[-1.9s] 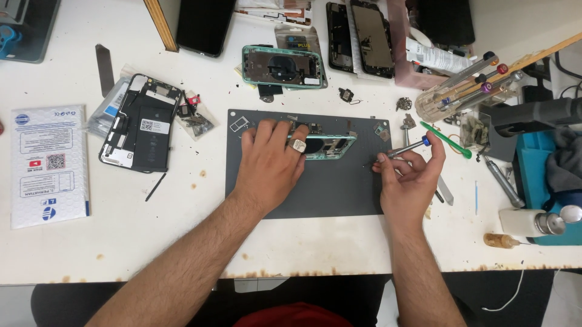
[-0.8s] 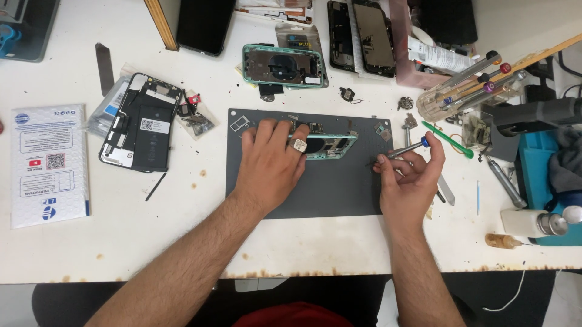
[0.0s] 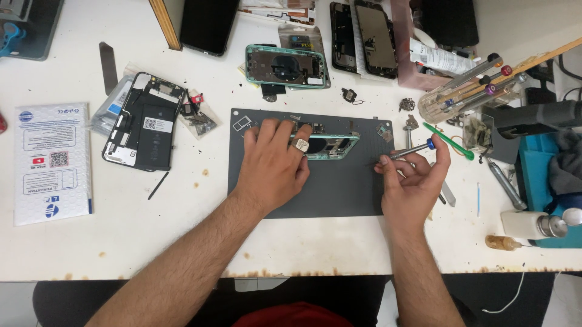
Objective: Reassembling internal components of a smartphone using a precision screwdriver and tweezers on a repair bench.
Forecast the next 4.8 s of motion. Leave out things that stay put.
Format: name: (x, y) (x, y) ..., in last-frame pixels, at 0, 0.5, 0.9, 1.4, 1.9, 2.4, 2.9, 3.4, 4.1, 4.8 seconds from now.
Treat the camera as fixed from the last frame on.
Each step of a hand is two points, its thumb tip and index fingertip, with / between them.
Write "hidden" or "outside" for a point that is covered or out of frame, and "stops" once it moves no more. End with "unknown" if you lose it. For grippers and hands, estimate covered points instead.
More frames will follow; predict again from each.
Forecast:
blue-capped precision screwdriver: (406, 153) (341, 136) (333, 141) (330, 142) (328, 142) (324, 143) stops
right hand: (387, 161)/(435, 136) (329, 149)/(362, 115) (325, 152)/(352, 123) (322, 153)/(347, 124) (321, 153)/(344, 124) (318, 153)/(338, 123) (322, 150)/(336, 122) (325, 148)/(338, 124) (327, 139)/(333, 116) (328, 138)/(331, 118)

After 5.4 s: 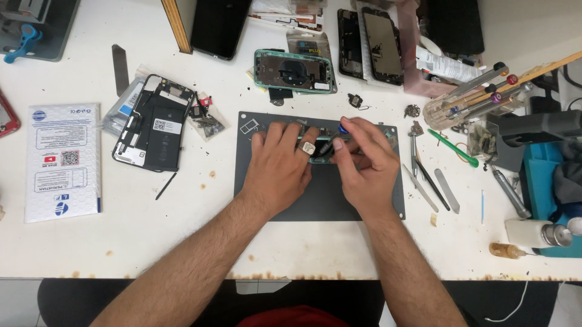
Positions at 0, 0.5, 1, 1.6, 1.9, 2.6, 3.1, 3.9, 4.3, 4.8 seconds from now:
blue-capped precision screwdriver: (333, 142) (332, 144) (332, 144) (331, 147) (348, 146) (344, 146) (343, 145) (342, 144) (342, 144) (405, 136)
left hand: (303, 166)/(313, 132) (304, 165)/(314, 131) (303, 166)/(313, 132) (303, 165)/(313, 131) (304, 164)/(313, 132) (304, 164)/(313, 133) (304, 164)/(313, 134) (304, 164)/(314, 135) (304, 164)/(313, 135) (313, 148)/(302, 148)
right hand: (339, 140)/(345, 119) (333, 142)/(342, 124) (336, 141)/(341, 124) (334, 144)/(341, 128) (350, 144)/(361, 128) (346, 145)/(356, 128) (348, 144)/(353, 126) (347, 141)/(352, 125) (344, 143)/(352, 126) (412, 137)/(420, 109)

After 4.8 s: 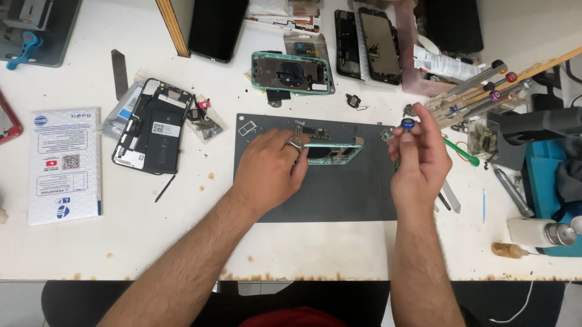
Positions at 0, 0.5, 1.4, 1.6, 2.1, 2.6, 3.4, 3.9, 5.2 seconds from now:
mint green phone housing: (318, 153) (343, 146) (343, 161) (335, 148) (330, 145) (333, 145) (340, 152) stops
blue-capped precision screwdriver: (402, 136) (384, 171) (380, 172) (385, 173) (388, 174) (391, 171) (393, 168) (396, 170) (397, 171)
left hand: (310, 149)/(299, 149) (309, 162)/(314, 155) (318, 174)/(322, 172) (308, 159)/(321, 150) (297, 143)/(319, 138) (294, 155)/(303, 143) (321, 174)/(332, 153) (311, 166)/(325, 150) (311, 170)/(323, 154)
right hand: (409, 137)/(416, 109) (355, 161)/(350, 141) (350, 157)/(341, 145) (356, 161)/(352, 144) (358, 161)/(352, 146) (365, 155)/(356, 141) (367, 148)/(358, 135) (373, 154)/(364, 143) (371, 154)/(363, 141)

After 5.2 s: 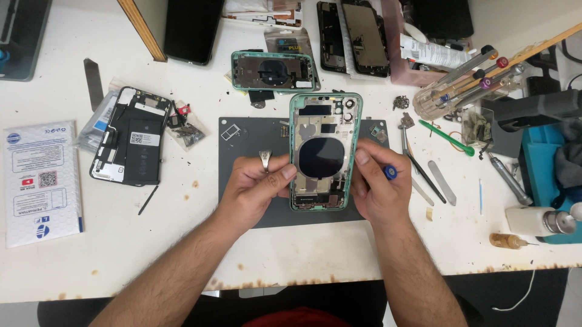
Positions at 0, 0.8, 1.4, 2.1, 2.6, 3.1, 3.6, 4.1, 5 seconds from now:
mint green phone housing: (324, 152) (326, 157) (328, 162) (328, 163) (327, 164) (329, 159) (327, 161) (325, 153) (286, 148)
blue-capped precision screwdriver: (386, 171) (383, 169) (376, 169) (376, 169) (375, 169) (391, 176) (388, 177) (387, 170) (336, 156)
left hand: (296, 175)/(308, 157) (306, 185)/(317, 160) (319, 204)/(323, 166) (320, 208)/(323, 167) (319, 201)/(322, 165) (288, 172)/(303, 160) (287, 169)/(305, 157) (286, 172)/(298, 159) (279, 142)/(265, 155)
right hand: (358, 154)/(349, 142) (357, 151)/(347, 139) (349, 150)/(339, 140) (349, 150)/(339, 140) (348, 151)/(338, 141) (363, 164)/(357, 151) (359, 170)/(353, 155) (361, 156)/(352, 144) (342, 154)/(344, 133)

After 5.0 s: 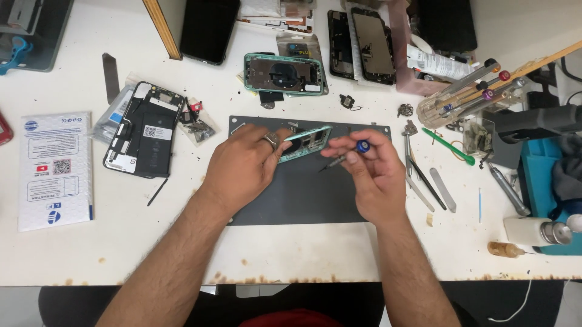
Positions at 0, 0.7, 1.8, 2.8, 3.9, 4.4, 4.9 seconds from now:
blue-capped precision screwdriver: (344, 157) (334, 154) (319, 154) (318, 152) (321, 152) (316, 153) (314, 152)
left hand: (290, 141)/(275, 153) (293, 150)/(279, 158) (293, 154)/(291, 151) (292, 143)/(301, 149) (287, 143)/(296, 145) stops
right hand: (350, 155)/(352, 135) (334, 160)/(347, 136) (321, 158)/(327, 136) (323, 156)/(323, 134) (323, 154)/(330, 133) (319, 158)/(321, 136) (320, 162)/(322, 134)

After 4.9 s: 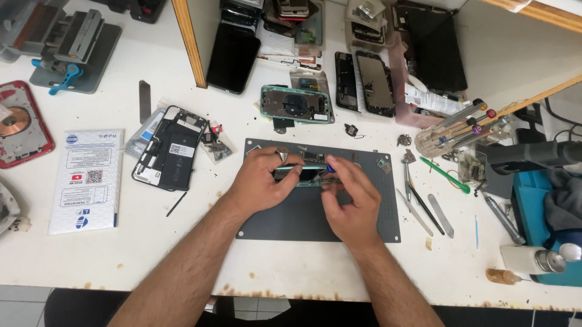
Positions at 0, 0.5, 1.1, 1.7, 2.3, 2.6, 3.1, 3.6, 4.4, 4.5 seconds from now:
blue-capped precision screwdriver: (323, 174) (329, 172) (363, 187) (357, 185) (330, 172) (324, 174) (322, 173) (321, 173) stops
left hand: (297, 166)/(304, 167) (295, 166)/(303, 164) (297, 167)/(305, 163) (297, 167)/(305, 164) (298, 163)/(307, 166) (299, 161)/(307, 167) (300, 161)/(308, 167) (300, 160)/(308, 167) (283, 150)/(309, 165) (281, 147)/(309, 163)
right hand: (327, 183)/(330, 158) (328, 181)/(343, 155) (362, 190)/(358, 179) (354, 190)/(351, 178) (325, 182)/(348, 150) (320, 181)/(335, 157) (316, 181)/(329, 157) stops

